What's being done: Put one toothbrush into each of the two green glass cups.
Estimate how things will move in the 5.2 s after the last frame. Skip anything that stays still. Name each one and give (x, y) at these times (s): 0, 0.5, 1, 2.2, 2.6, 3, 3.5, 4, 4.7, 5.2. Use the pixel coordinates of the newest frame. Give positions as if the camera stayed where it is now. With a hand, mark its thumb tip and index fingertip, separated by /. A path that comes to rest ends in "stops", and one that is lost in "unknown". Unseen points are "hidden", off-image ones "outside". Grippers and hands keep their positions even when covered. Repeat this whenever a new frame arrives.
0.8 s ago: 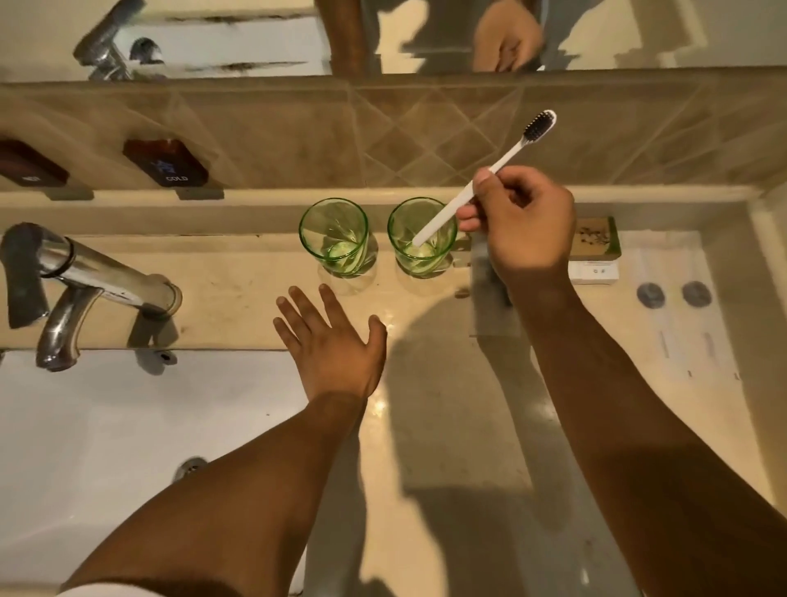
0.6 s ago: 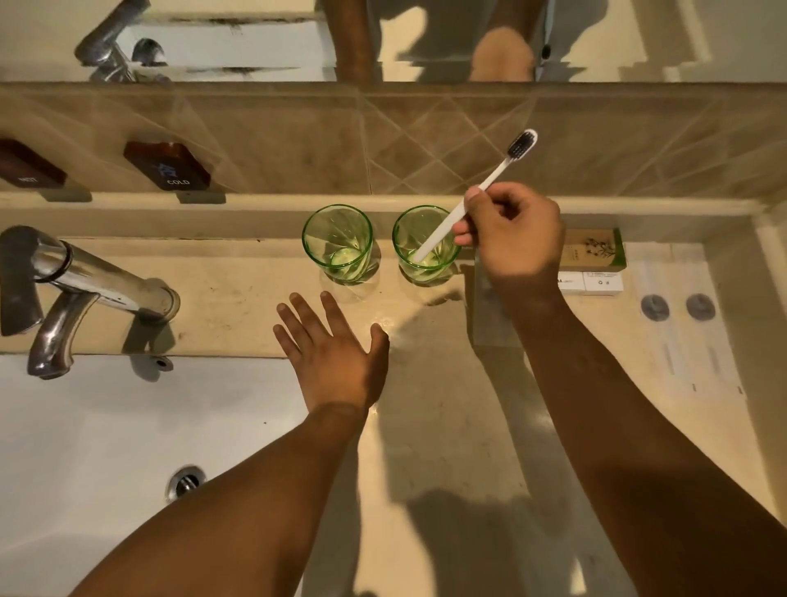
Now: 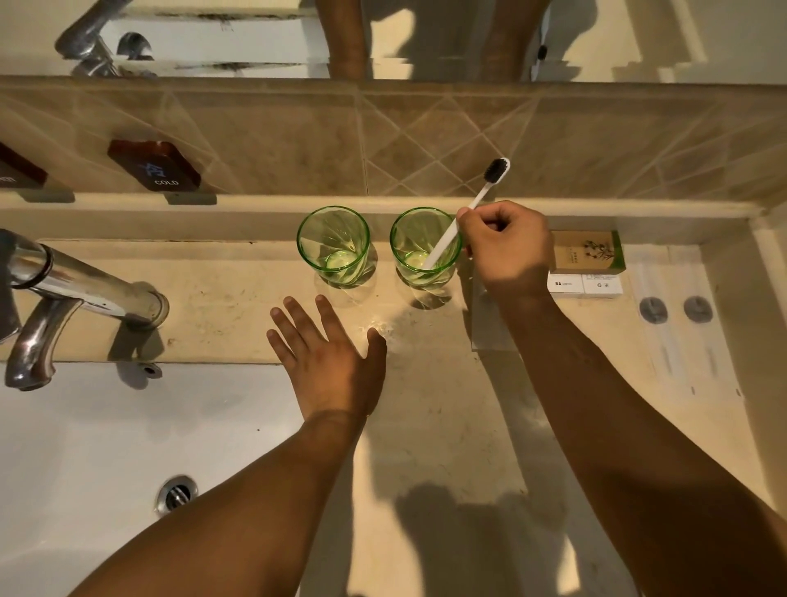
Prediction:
white toothbrush with black bristles: hidden hidden hidden (513, 411) (406, 197) (369, 185) (352, 206) (365, 211) stops
right hand: (466, 206)/(463, 220) (459, 206)/(460, 227) (529, 377)/(521, 399) (511, 404)/(518, 426) (403, 201)/(405, 222) (365, 187)/(365, 207) (353, 208)/(350, 225) (364, 211)/(367, 237) (371, 191)/(372, 216) (369, 194)/(372, 219)

